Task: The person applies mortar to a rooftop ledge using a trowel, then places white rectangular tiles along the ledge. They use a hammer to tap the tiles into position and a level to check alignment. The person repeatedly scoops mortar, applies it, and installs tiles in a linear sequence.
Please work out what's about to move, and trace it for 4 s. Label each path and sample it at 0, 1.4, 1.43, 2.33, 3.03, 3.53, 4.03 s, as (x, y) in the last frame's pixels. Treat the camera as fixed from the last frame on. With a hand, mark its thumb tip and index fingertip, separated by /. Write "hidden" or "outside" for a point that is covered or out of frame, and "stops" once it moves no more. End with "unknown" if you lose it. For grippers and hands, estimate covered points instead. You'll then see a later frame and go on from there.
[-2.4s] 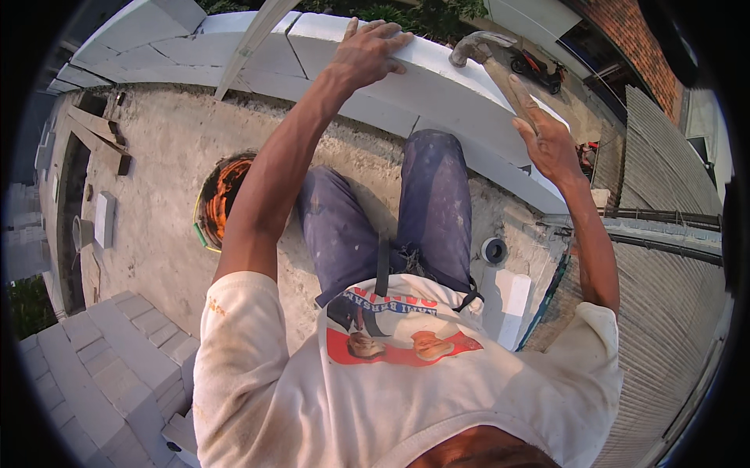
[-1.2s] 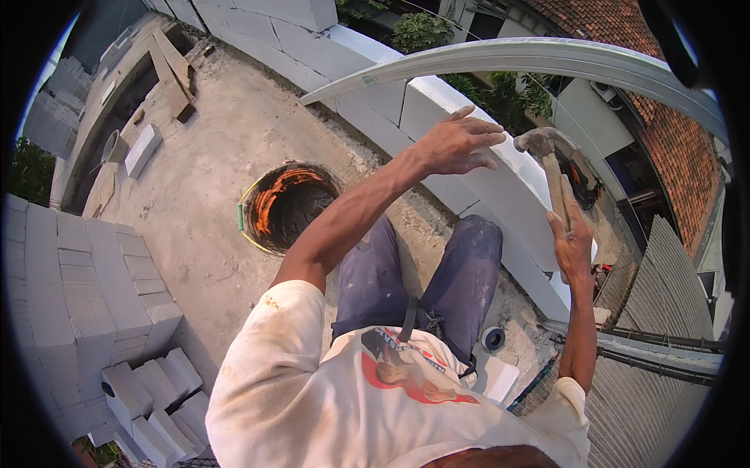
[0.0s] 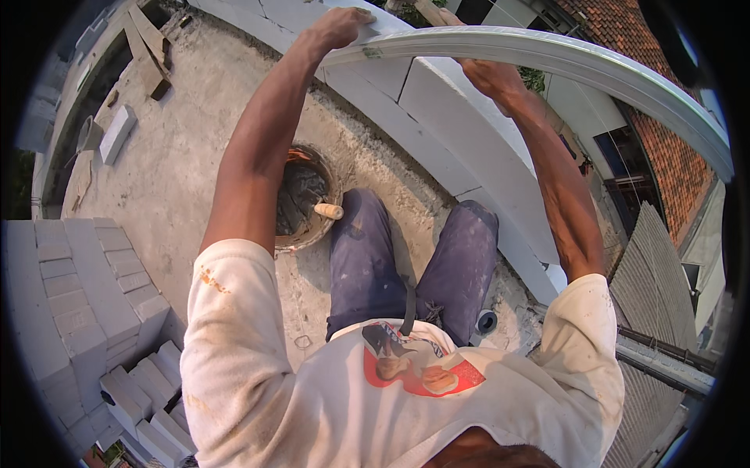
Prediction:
claw hammer with wooden handle: (443, 18) (496, 331) (491, 335) hidden (469, 421) (495, 411) (520, 395)
left hand: (343, 23)/(371, 14) (379, 113)/(373, 104) (394, 129)/(389, 123) (406, 229)/(403, 198) (401, 399)/(395, 359) (397, 447)/(384, 416) (393, 459)/(387, 434)
right hand: (449, 47)/(441, 17) (478, 342)/(484, 338) (473, 346)/(478, 344) (450, 324)/(443, 321) (459, 440)/(456, 436) (481, 442)/(482, 443) (508, 425)/(509, 420)

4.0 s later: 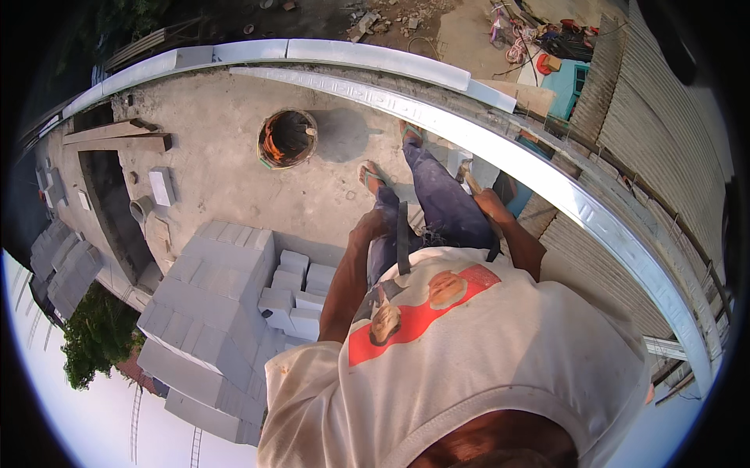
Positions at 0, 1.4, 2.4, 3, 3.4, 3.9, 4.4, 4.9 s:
claw hammer with wooden handle: (471, 181) hidden (465, 180) (477, 155) (484, 139) (487, 117) (494, 110) (488, 109)
left hand: (389, 231)/(385, 219) (375, 212)/(374, 201) (377, 206)/(379, 199) (392, 136)/(385, 112) (401, 76)/(419, 51) (401, 66)/(411, 51) (410, 64)/(414, 50) (401, 63)/(413, 48)
right hand: (467, 203)/(472, 200) (462, 193)/(464, 189) (461, 192)/(464, 185) (472, 165)/(476, 161) (475, 133)/(481, 126) (478, 117)/(482, 113) (486, 107)/(487, 107) (480, 107)/(481, 108)

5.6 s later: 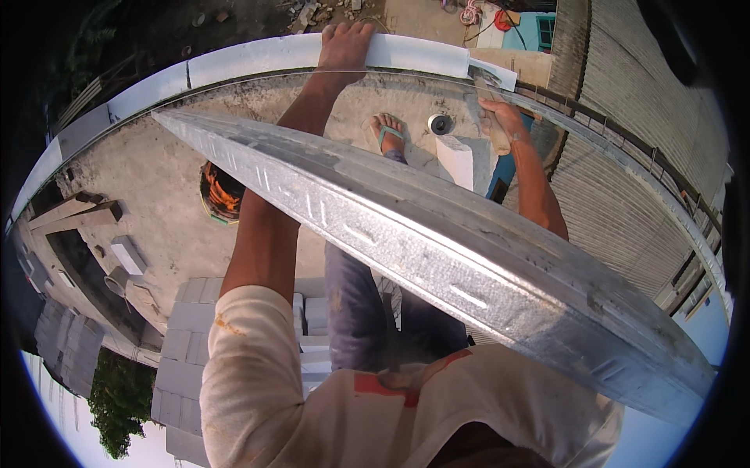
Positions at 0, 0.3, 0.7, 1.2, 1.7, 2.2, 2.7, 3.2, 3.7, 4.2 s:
claw hammer with wooden handle: (489, 99) (488, 98) (487, 100) (488, 97) (484, 94) (473, 175) (456, 247) (393, 149) (388, 125) (388, 125)
left hand: (356, 53)/(372, 31) (353, 55)/(371, 31) (354, 57)/(372, 33) (356, 58)/(374, 34) (359, 59)/(373, 36) (360, 59)/(373, 33) (361, 152)/(360, 119) (335, 279)/(301, 274) (297, 286)/(274, 285) (279, 289)/(264, 285)
right hand: (480, 98)/(479, 100) (477, 93)/(476, 95) (475, 96)/(474, 98) (478, 97)/(476, 99) (476, 94)/(474, 100) (474, 137)/(475, 132) (447, 256)/(450, 256) (406, 168)/(396, 146) (294, 179)/(288, 169) (270, 170)/(276, 164)

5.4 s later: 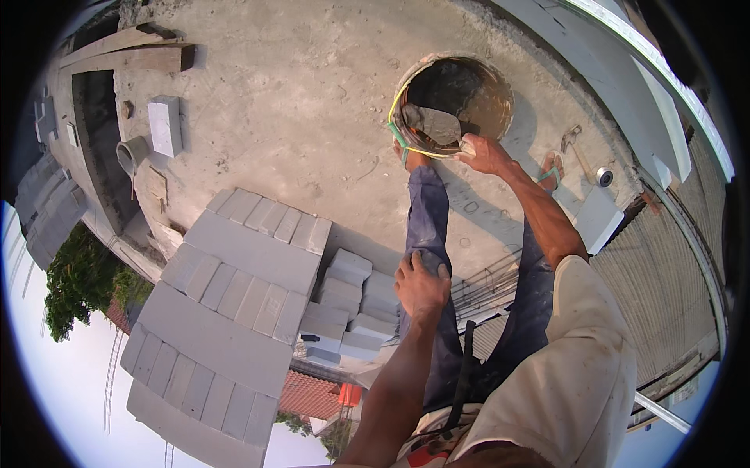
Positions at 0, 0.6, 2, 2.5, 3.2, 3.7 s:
mortar trowel with wooden handle: (443, 131) (477, 81) outside outside outside (472, 117)
right hand: (459, 156)/(467, 144) (482, 121)/(494, 118) outside outside outside (487, 138)/(489, 134)

